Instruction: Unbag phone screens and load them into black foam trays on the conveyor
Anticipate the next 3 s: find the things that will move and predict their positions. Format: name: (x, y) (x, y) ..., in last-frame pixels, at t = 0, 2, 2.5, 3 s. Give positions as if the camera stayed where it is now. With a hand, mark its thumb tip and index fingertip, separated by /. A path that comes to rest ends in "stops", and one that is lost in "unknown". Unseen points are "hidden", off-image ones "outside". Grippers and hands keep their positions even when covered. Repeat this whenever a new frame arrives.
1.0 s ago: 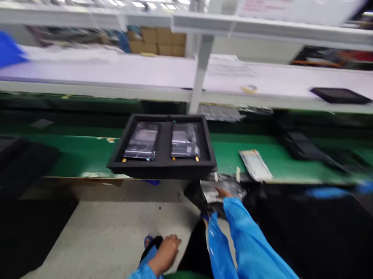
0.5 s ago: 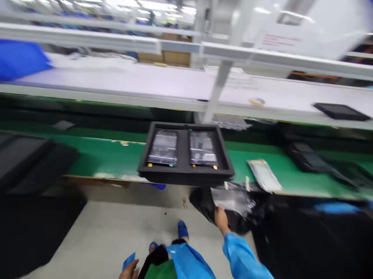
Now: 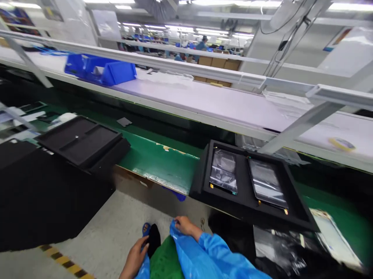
phone screen with silver back: hidden (153, 139) (275, 187) (264, 178)
right hand: (177, 228)/(171, 224) (155, 153)/(156, 144) (267, 194)/(267, 183) (250, 183)/(256, 179)

